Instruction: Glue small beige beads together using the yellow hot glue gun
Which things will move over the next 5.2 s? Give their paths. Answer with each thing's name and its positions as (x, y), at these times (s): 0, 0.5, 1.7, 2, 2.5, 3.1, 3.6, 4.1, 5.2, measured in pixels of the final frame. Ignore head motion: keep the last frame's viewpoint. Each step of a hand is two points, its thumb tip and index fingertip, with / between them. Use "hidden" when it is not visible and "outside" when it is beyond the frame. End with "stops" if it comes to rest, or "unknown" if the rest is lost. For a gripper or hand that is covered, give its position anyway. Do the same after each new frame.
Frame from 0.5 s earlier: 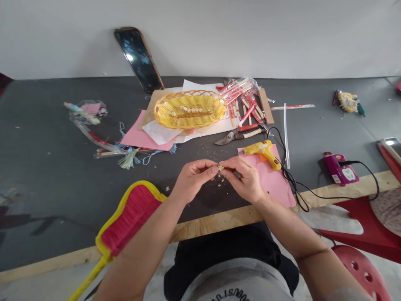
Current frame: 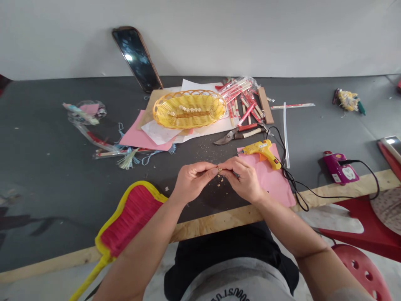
small beige bead: (219, 169) (219, 171) (214, 163) (213, 163) (220, 168) (216, 164) (220, 168) (219, 168) (198, 152)
left hand: (220, 169)/(221, 172) (219, 170)/(219, 173) (215, 165)/(215, 165) (215, 165)/(212, 164) (221, 170)/(221, 165) (218, 167)/(214, 164) (221, 171)/(222, 168) (218, 170)/(221, 168) (204, 155)/(195, 151)
right hand: (222, 169)/(216, 169) (219, 173)/(215, 167) (225, 166)/(220, 167) (218, 172)/(220, 169) (219, 168)/(218, 171) (228, 158)/(224, 161) (221, 165)/(222, 172) (223, 164)/(221, 169) (257, 148)/(256, 169)

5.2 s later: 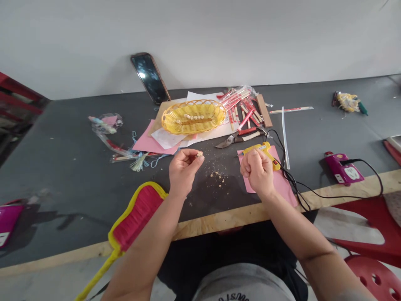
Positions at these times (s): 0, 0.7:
right hand: (251, 147)/(252, 167) (287, 163)/(277, 160)

